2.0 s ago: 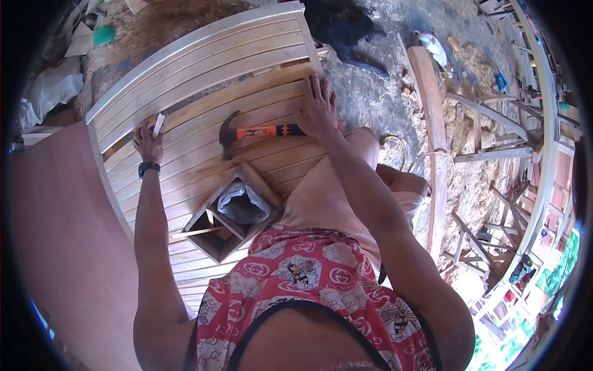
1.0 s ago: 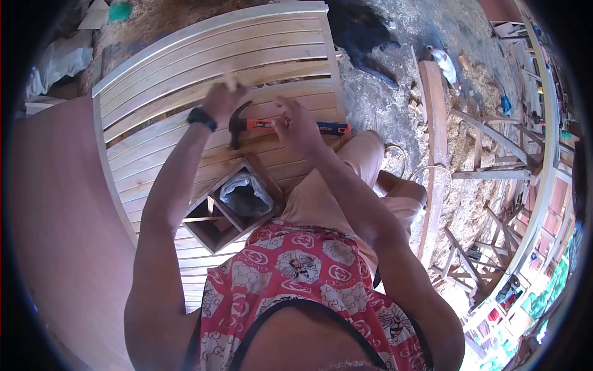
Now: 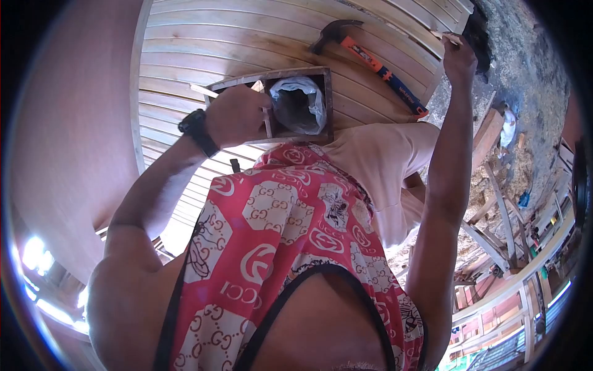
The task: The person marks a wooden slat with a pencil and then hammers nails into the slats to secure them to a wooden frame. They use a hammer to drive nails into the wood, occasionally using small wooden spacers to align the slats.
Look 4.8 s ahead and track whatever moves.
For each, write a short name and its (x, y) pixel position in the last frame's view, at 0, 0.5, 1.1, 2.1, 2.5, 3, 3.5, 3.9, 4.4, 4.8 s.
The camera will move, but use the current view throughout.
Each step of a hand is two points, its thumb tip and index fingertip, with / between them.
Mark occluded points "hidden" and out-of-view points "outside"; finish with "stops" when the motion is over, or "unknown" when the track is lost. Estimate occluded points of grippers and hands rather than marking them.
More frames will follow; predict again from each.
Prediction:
small wooden spacer: (447, 37) (439, 41) hidden (487, 71) (462, 16) (453, 10) (453, 11) (458, 19) (461, 29) (446, 21)
left hand: (263, 114)/(265, 112) (299, 107)/(293, 110) (295, 107)/(291, 105) (293, 111)/(300, 106) (287, 120)/(290, 119) (287, 112)/(289, 110) (282, 113)/(284, 113) (301, 113)/(305, 115) (381, 77)/(382, 74) (393, 96)/(392, 91)
right hand: (445, 36)/(447, 33) (441, 45)/(445, 38) (383, 77)/(396, 63) (508, 97)/(507, 94) (480, 17)/(482, 23) (464, 7)/(467, 13) (462, 6)/(466, 12) (476, 11)/(479, 16) (471, 27)/(473, 32) (457, 17)/(460, 22)

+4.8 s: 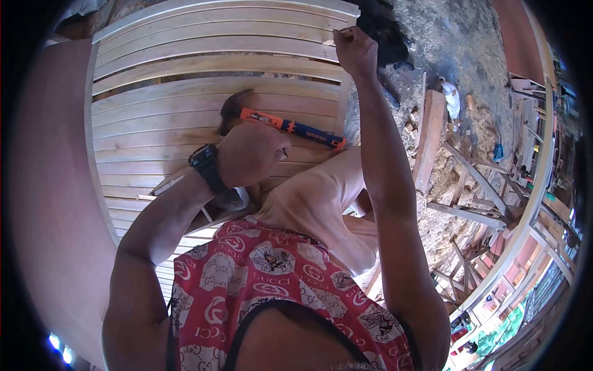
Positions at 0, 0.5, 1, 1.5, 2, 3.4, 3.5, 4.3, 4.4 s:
claw hammer with orange and blue handle: (281, 123) (281, 123) (281, 123) (281, 123) (288, 128) (395, 152) (395, 146) (394, 123) (390, 120)
small wooden spacer: (332, 41) (329, 57) (332, 52) (340, 54) (334, 52) stops
left hand: (283, 157)/(283, 150) (287, 129)/(290, 125) (318, 77)/(318, 76) (319, 75)/(316, 73) (315, 66)/(313, 61) (336, 67)/(335, 65) stops
right hand: (335, 32)/(341, 35) (331, 47)/(338, 48) (332, 53)/(336, 41) (344, 54)/(348, 45) (294, 138)/(292, 122) (365, 175)/(369, 181) (364, 172)/(370, 176) (369, 143)/(372, 149) (368, 139)/(372, 147)

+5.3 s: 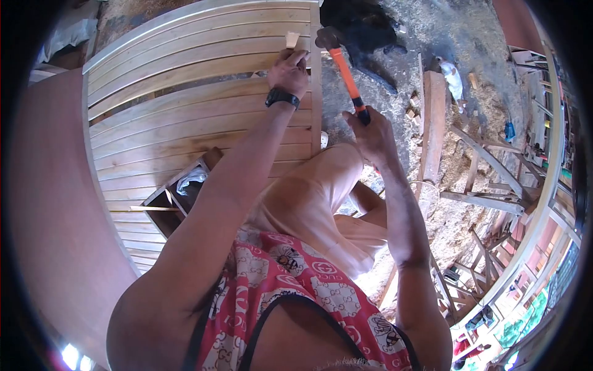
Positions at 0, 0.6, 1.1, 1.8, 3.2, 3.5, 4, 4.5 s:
claw hammer with orange and blue handle: (353, 91) (362, 94) (376, 87) (357, 83) (356, 88) (368, 96) (319, 177) (280, 172)
left hand: (302, 57)/(305, 54) (281, 70)/(281, 53) (281, 67)/(281, 53) (280, 69)/(281, 54) (281, 68)/(281, 52) (276, 68)/(279, 51) (202, 209)/(201, 207) (210, 190)/(208, 187)
right hand: (346, 116)/(359, 123) (348, 113)/(360, 120) (352, 105)/(364, 114) (348, 104)/(359, 114) (343, 104)/(352, 114) (352, 118)/(361, 133) (300, 199)/(310, 207) (274, 195)/(288, 187)

